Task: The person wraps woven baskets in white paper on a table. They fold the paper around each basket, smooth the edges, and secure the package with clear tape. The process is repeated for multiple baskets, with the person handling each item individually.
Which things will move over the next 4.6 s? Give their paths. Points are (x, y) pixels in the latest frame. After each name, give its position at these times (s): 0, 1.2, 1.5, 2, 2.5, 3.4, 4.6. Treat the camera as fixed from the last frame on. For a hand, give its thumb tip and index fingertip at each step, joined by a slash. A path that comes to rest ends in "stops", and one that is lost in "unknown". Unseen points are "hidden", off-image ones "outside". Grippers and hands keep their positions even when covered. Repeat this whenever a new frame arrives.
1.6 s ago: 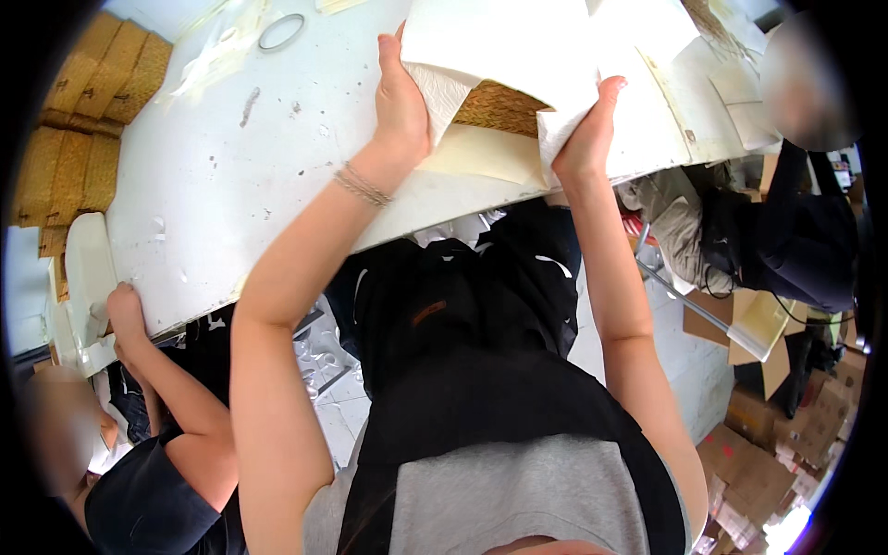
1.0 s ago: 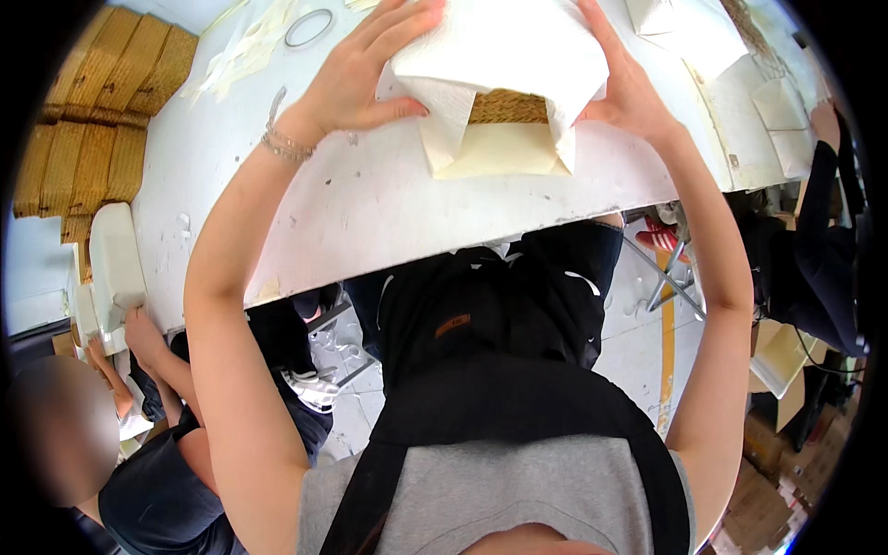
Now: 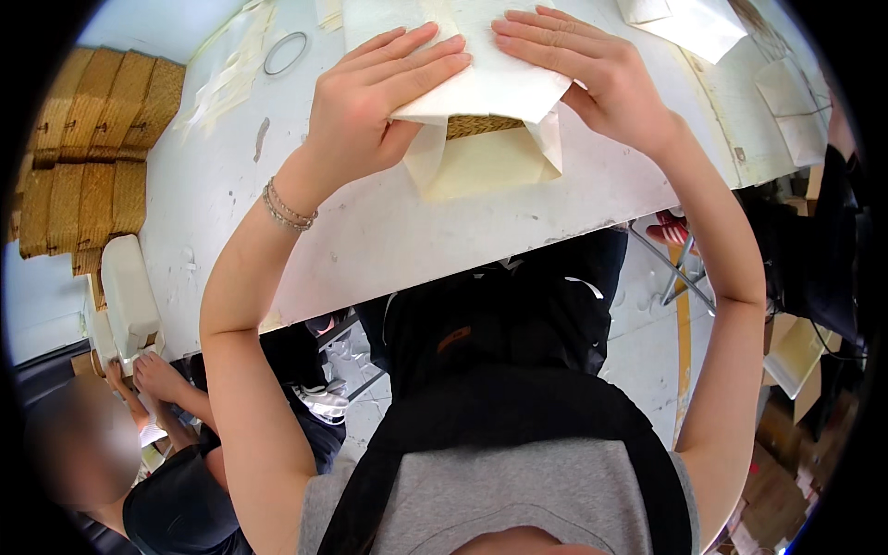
woven basket wrapped in white paper: (475, 86) (461, 81) (448, 82) (451, 79) (452, 74) (439, 66) (441, 50)
left hand: (435, 88)/(459, 59) (419, 105)/(411, 35) (389, 167)/(356, 127) (465, 173)/(483, 133) (501, 123)/(478, 137) (412, 142)/(414, 134) (437, 135)/(437, 123)
right hand: (533, 96)/(492, 40) (513, 99)/(488, 31) (512, 99)/(493, 33) (517, 90)/(497, 38) (559, 92)/(560, 61) (546, 141)/(517, 108) (523, 117)/(485, 95)

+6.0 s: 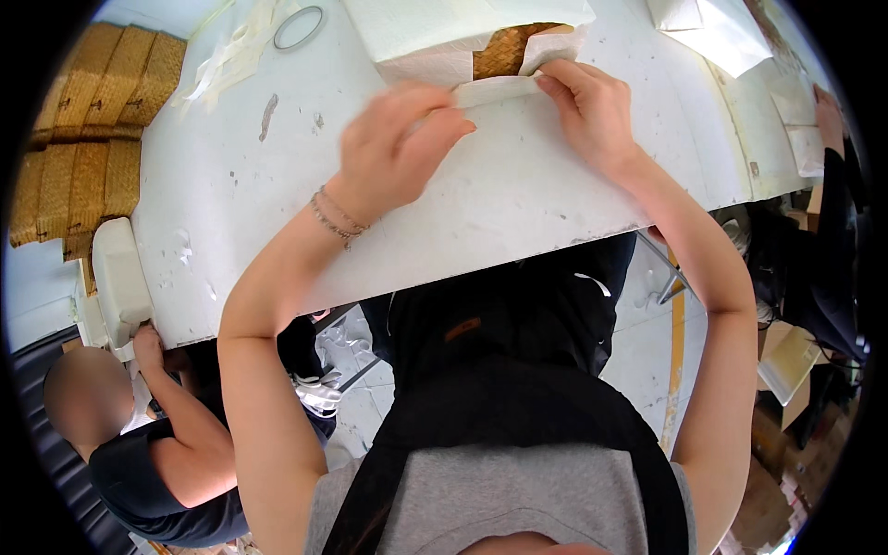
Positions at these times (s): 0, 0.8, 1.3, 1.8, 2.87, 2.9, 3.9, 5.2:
woven basket wrapped in white paper: (475, 36) (472, 31) (473, 38) (468, 43) (450, 31) (454, 31) (437, 22) outside
left hand: (460, 112)/(450, 94) (445, 72)/(484, 64) (439, 70)/(476, 68) (451, 68)/(471, 66) (459, 62)/(442, 17) (457, 60)/(441, 16) (427, 52)/outside outside
right hand: (540, 79)/(538, 76) (533, 68)/(538, 66) (526, 58)/(540, 62) (523, 45)/(530, 48) (491, 35)/(513, 44) (491, 35)/(513, 43) (490, 24)/outside (509, 28)/(450, 6)

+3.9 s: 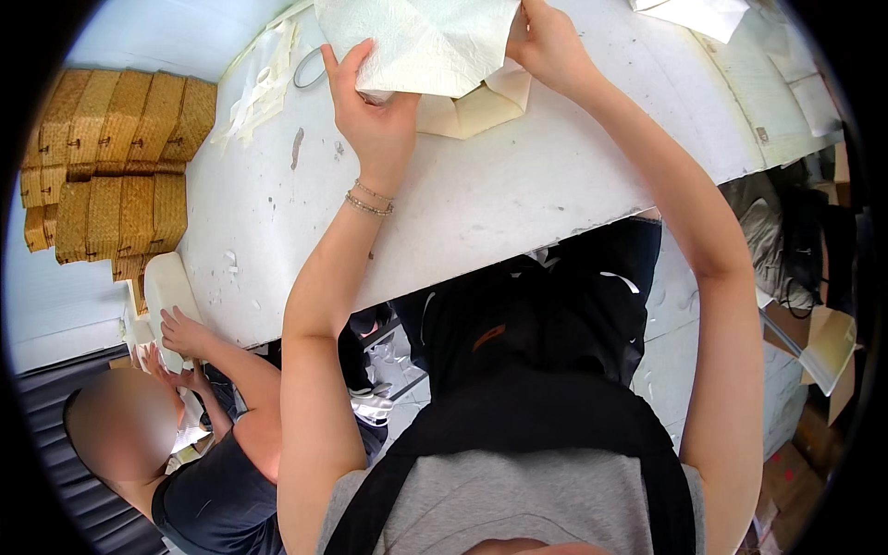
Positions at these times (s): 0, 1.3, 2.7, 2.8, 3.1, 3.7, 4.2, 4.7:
woven basket wrapped in white paper: (430, 49) (420, 29) (427, 41) (431, 40) (440, 57) (425, 65) (423, 60) (419, 52)
left hand: (426, 77)/(371, 38) (410, 14)/outside outside outside (417, 88)/(431, 42) (455, 153)/(443, 135) (436, 118)/(437, 109) (439, 84)/(429, 98)
right hand: (479, 42)/outside (494, 42)/(434, 33) (476, 46)/(430, 30) (469, 52)/(425, 30) (478, 36)/(424, 23) (468, 49)/(424, 22) (468, 49)/(425, 22) (466, 46)/(428, 16)

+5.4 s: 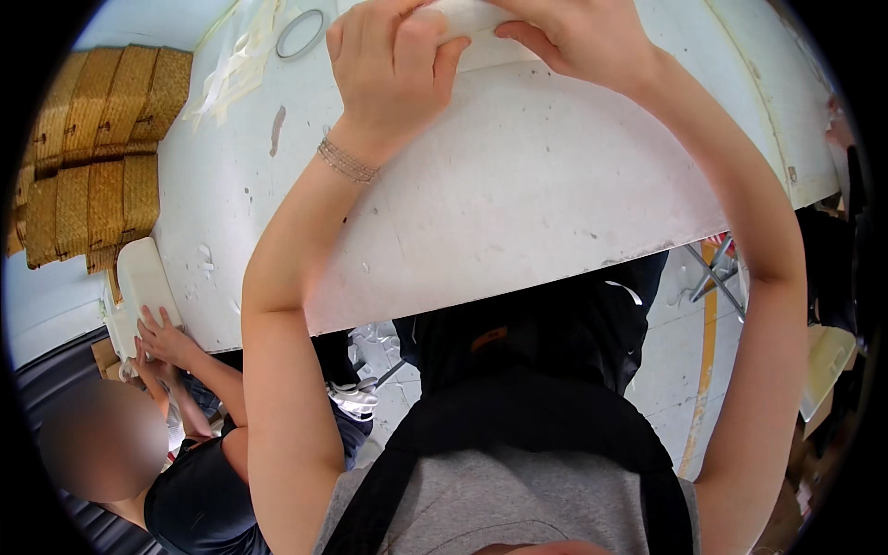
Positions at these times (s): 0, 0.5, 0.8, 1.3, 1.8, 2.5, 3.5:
woven basket wrapped in white paper: (469, 25) (477, 18) (467, 25) (450, 2) (461, 14) stops
roll of clear tape: (300, 33) (300, 33) (300, 33) (302, 51) (308, 86) (489, 230) (539, 245)
left hand: (454, 33)/(446, 26) (453, 27)/(450, 13) (425, 35)/(441, 8) (350, 10)/outside (250, 118)/(279, 108) (430, 247)/(445, 147) (494, 237)/(512, 182)
right hand: (504, 29)/outside (507, 20)/outside (510, 30)/outside (514, 5)/outside (511, 12)/outside (506, 298)/(510, 276) (563, 298)/(551, 273)

